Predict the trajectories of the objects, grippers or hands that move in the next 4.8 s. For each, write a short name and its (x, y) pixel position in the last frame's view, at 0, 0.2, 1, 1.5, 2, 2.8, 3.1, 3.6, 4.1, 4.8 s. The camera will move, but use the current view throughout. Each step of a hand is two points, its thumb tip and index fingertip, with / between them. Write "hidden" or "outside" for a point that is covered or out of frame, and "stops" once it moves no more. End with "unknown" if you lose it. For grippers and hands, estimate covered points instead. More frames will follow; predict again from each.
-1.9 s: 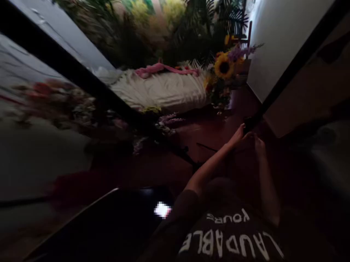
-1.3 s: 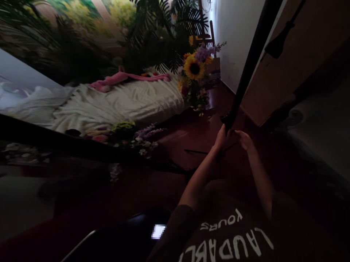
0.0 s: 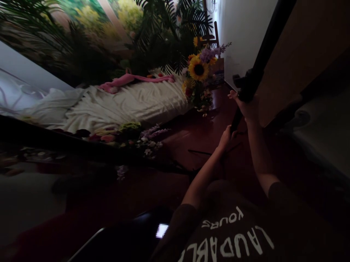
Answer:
black telescopic light stand: (238, 115) (239, 116) (239, 114) (239, 114) (237, 117) (236, 122) stops
black telescopic light stand: (112, 155) (112, 155) (112, 155) (112, 155) (112, 155) (116, 160) (121, 161) (122, 160) (117, 161) (119, 158)
left hand: (236, 131)/(234, 126) (236, 131)/(234, 126) (236, 131)/(234, 127) (236, 131)/(233, 127) (229, 139)/(228, 135) (161, 169)/(162, 163) (165, 165)/(163, 161) stops
right hand: (232, 94)/(231, 98) (233, 94)/(232, 99) (243, 131)/(243, 130) (241, 132)/(244, 131) (242, 132)/(241, 131) (182, 161)/(180, 165) (175, 158)/(174, 168) (170, 166)/(172, 165) (148, 169)/(139, 149) (140, 173)/(139, 152)

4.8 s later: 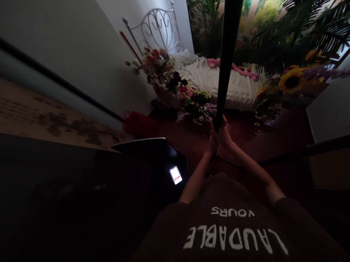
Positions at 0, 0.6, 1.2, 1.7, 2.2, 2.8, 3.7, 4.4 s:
right hand: (211, 126)/(218, 114) (222, 141)/(221, 132) (224, 141)/(225, 134) (225, 139)/(225, 139) (225, 137)/(224, 142) (237, 148)/(235, 155) (303, 171)/(286, 171) (303, 161)/(298, 165)

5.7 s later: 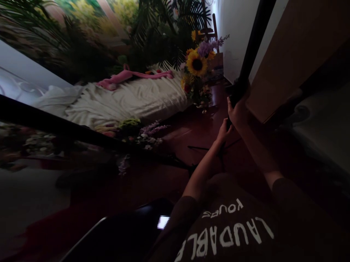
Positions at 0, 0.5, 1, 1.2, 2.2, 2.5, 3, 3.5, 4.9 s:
black telescopic light stand: (118, 145) (118, 145) (118, 145) (118, 145) (118, 145) (118, 145) (120, 144) (125, 146) (123, 140)
left hand: (234, 125)/(231, 119) (234, 125)/(229, 116) (234, 125)/(231, 121) (234, 124)/(231, 121) (223, 136)/(221, 136) (184, 164)/(185, 167) (156, 161)/(160, 157) (163, 156)/(158, 154) (163, 156)/(160, 152)
right hand: (228, 99)/(232, 93) (225, 115)/(231, 109) (236, 129)/(235, 124) (238, 125)/(238, 121) (234, 132)/(235, 131) (220, 144)/(219, 143) (183, 152)/(181, 154) (173, 148)/(175, 158) (152, 163)/(154, 159)

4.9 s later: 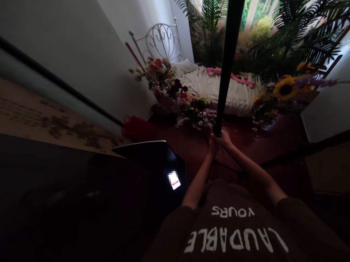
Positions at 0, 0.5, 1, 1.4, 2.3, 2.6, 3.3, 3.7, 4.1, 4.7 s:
left hand: (219, 137)/(217, 133) (218, 138)/(216, 133) (218, 137)/(217, 133) (218, 137)/(217, 134) (218, 137)/(217, 134) (218, 137)/(217, 134) (223, 156)/(224, 156) (265, 150)/(266, 149) (288, 157)/(288, 152) (288, 158)/(287, 154)
right hand: (212, 135)/(213, 134) (208, 118)/(215, 124) (214, 125)/(217, 122) (224, 144)/(223, 138) (223, 141)/(224, 137) (223, 138)/(225, 136) (245, 156)/(245, 157) (278, 165)/(277, 165) (298, 167)/(289, 166) (298, 164)/(292, 165)

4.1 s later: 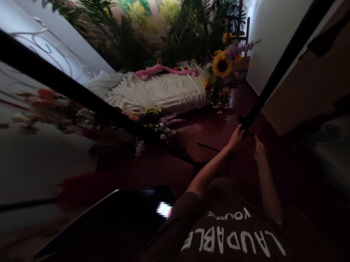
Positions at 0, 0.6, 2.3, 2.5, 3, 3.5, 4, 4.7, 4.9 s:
left hand: (244, 131)/(243, 125) (245, 131)/(244, 127) (245, 131)/(244, 125) (245, 131)/(245, 125) (245, 131)/(245, 125) (245, 131)/(246, 125) (245, 131)/(245, 126) (229, 140)/(230, 141) (209, 149)/(212, 150)

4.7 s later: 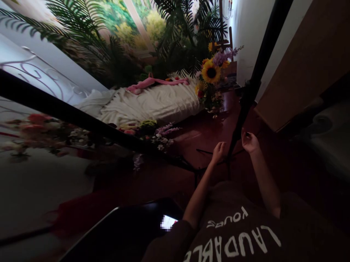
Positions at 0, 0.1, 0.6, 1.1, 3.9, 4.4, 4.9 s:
black telescopic light stand: (131, 143) (131, 143) (131, 143) (137, 141) (139, 142) (142, 142) (139, 143)
left hand: (224, 142)/(226, 143) (207, 153)/(210, 154) (167, 162)/(166, 159) (170, 159)/(170, 156) stops
right hand: (247, 133)/(245, 129) (249, 136)/(250, 131) (200, 155)/(200, 140) (178, 152)/(178, 156) (175, 164)/(169, 154) (178, 154)/(177, 155) (177, 161)/(179, 157)

